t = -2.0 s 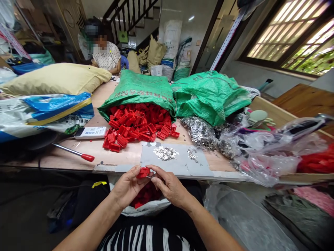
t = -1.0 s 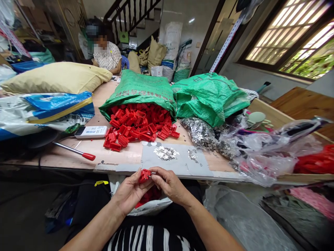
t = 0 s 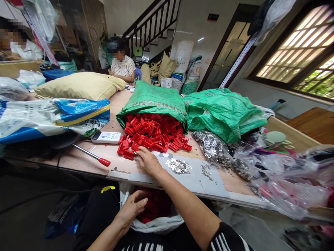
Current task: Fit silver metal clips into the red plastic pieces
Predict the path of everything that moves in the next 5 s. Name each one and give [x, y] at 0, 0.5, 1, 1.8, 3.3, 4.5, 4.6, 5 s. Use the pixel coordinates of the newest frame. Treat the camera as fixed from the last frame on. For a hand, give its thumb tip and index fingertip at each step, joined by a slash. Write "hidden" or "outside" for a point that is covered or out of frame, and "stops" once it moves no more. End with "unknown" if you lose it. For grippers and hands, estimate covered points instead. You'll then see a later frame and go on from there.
red plastic piece: [136, 148] [145, 189] [157, 197] [158, 193] [160, 198] [158, 197] [154, 192] [149, 189]
small yellow-handled screwdriver: [138, 155] [152, 201] [218, 183] [209, 187] [178, 194] [174, 194] [178, 181] [172, 160]
small silver metal clip: hidden hidden hidden [197, 188] [169, 196] [165, 199] hidden hidden
left hand: [148, 196]/[149, 193] [149, 186]/[147, 176] [165, 201]/[156, 192] [164, 200]/[160, 187] [162, 201]/[164, 190] [162, 202]/[159, 191] [159, 197]/[156, 187] [153, 194]/[151, 184]
right hand: [138, 158]/[134, 154] [151, 207]/[145, 204] [214, 183]/[212, 179] [200, 184]/[200, 185] [169, 195]/[172, 195] [168, 197]/[169, 195] [168, 181]/[171, 184] [169, 163]/[167, 163]

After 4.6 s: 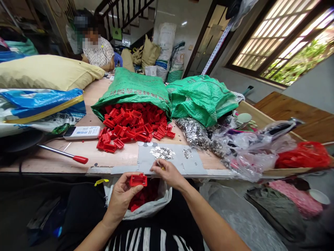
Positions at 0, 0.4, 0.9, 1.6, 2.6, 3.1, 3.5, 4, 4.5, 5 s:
red plastic piece: [138, 181] [133, 178] [132, 175] [137, 171] [141, 176] [140, 166] [142, 166] [142, 167] [139, 170] [140, 178]
small yellow-handled screwdriver: [161, 166] [156, 148] [161, 149] [147, 175] [154, 175] [155, 169] [152, 170] [150, 170] [154, 169] [150, 178]
flat silver metal clip: hidden hidden [156, 152] [142, 173] hidden hidden hidden hidden hidden hidden
left hand: [142, 184]/[139, 175] [137, 182]/[134, 173] [135, 177]/[133, 166] [139, 172]/[137, 161] [142, 178]/[143, 164] [144, 171]/[144, 162] [146, 171]/[149, 160] [145, 172]/[147, 161] [145, 175]/[143, 165] [137, 173]/[140, 172]
right hand: [151, 168]/[154, 171] [153, 151]/[151, 151] [158, 150]/[156, 150] [147, 176]/[143, 175] [151, 180]/[151, 174] [154, 171]/[150, 168] [152, 171]/[149, 170] [151, 170]/[149, 171] [154, 170]/[149, 170] [149, 182]/[140, 174]

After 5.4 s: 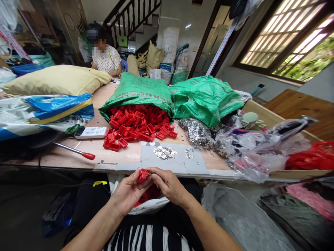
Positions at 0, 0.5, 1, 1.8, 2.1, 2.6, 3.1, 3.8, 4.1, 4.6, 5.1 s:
red plastic piece: hidden hidden hidden [130, 176] [137, 180] [143, 182] [143, 178] [145, 175] [145, 181] [146, 185] [146, 184]
small yellow-handled screwdriver: [153, 174] [150, 171] [133, 156] [139, 182] [176, 166] [196, 157] [200, 159] [164, 171] [159, 172] [155, 179] [162, 171]
small silver metal clip: hidden hidden hidden hidden hidden hidden [195, 158] [152, 171] [151, 173] hidden hidden
left hand: [140, 171]/[144, 170] [137, 171]/[140, 171] [131, 180]/[132, 178] [130, 171]/[133, 166] [142, 180]/[138, 168] [149, 184]/[144, 171] [146, 180]/[144, 166] [143, 176]/[147, 165] [144, 175]/[150, 176] stops
right hand: [151, 176]/[143, 172] [147, 171]/[141, 174] [131, 159]/[128, 157] [135, 192]/[129, 183] [170, 166]/[167, 164] [194, 158]/[192, 157] [199, 158]/[196, 156] [154, 172]/[153, 172] [154, 174]/[150, 173] [155, 181]/[147, 178] [156, 174]/[155, 174]

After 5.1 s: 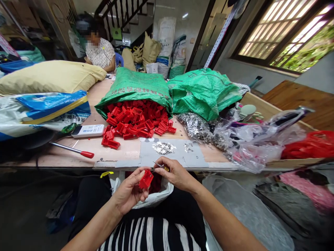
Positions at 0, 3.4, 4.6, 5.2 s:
red plastic piece: [146, 179] [140, 166] [135, 164] [136, 164]
small yellow-handled screwdriver: [162, 167] hidden [155, 145] [150, 165]
flat silver metal clip: hidden hidden [150, 148] [143, 164]
left hand: [144, 172]/[149, 169] [145, 169]/[143, 160] [136, 167]/[135, 154] [137, 165]/[136, 153]

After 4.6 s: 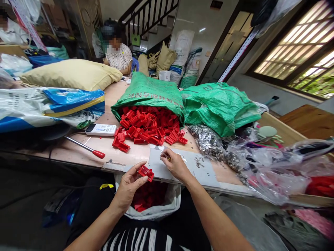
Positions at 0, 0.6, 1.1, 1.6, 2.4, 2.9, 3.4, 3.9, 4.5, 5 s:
red plastic piece: [146, 173] [148, 173] [151, 176] [151, 169] [152, 169] [149, 173] [151, 179] [152, 183] hidden hidden
red plastic piece: [123, 147] [123, 147] [123, 147] [123, 147] [123, 147] [123, 147] [123, 147] [123, 147] [123, 147] [132, 163]
small yellow-handled screwdriver: [166, 155] [162, 176] [167, 176] [165, 173] [159, 174] [166, 176] [164, 179] [164, 180] [132, 157] [142, 163]
flat silver metal clip: [161, 157] [155, 174] hidden hidden hidden hidden hidden hidden hidden hidden
left hand: [147, 177]/[146, 162] [149, 175]/[148, 161] [152, 179]/[151, 166] [154, 175]/[157, 163] [154, 174]/[158, 166] [155, 176]/[152, 168] [149, 175]/[151, 174] [150, 178]/[150, 180] [140, 180]/[141, 178] [130, 169]/[138, 173]
right hand: [163, 157]/[161, 157] [158, 178]/[154, 181] [161, 179]/[160, 175] [163, 176]/[158, 172] [160, 175]/[157, 175] [166, 179]/[161, 174] [160, 185]/[154, 175] [162, 177]/[154, 180] [131, 161]/[127, 153] [135, 167]/[134, 164]

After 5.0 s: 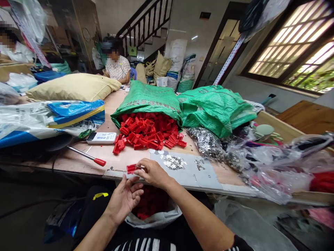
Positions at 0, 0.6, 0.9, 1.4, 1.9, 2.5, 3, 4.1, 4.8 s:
red plastic piece: [132, 169] [148, 198] [154, 198] [155, 192] [168, 195] [165, 189] [155, 181] [156, 187] [159, 192]
small yellow-handled screwdriver: [142, 168] [194, 172] [206, 167] [215, 167] [180, 179] [176, 175] [173, 181] [175, 183] [173, 185]
small silver metal clip: hidden hidden hidden [206, 165] [170, 180] [165, 178] [163, 178] [163, 185] hidden
left hand: [130, 176]/[138, 179] [151, 197]/[150, 185] [154, 197]/[153, 189] [157, 193]/[153, 184] [168, 184]/[169, 185] [163, 179]/[163, 180] [158, 187]/[156, 174] [158, 193]/[157, 181] [161, 196]/[161, 184]
right hand: [135, 172]/[134, 170] [186, 171]/[184, 169] [204, 168]/[201, 166] [207, 165]/[207, 166] [172, 178]/[171, 179] [167, 175]/[167, 177] [167, 181]/[165, 181] [165, 184]/[167, 185] [163, 189]/[168, 187]

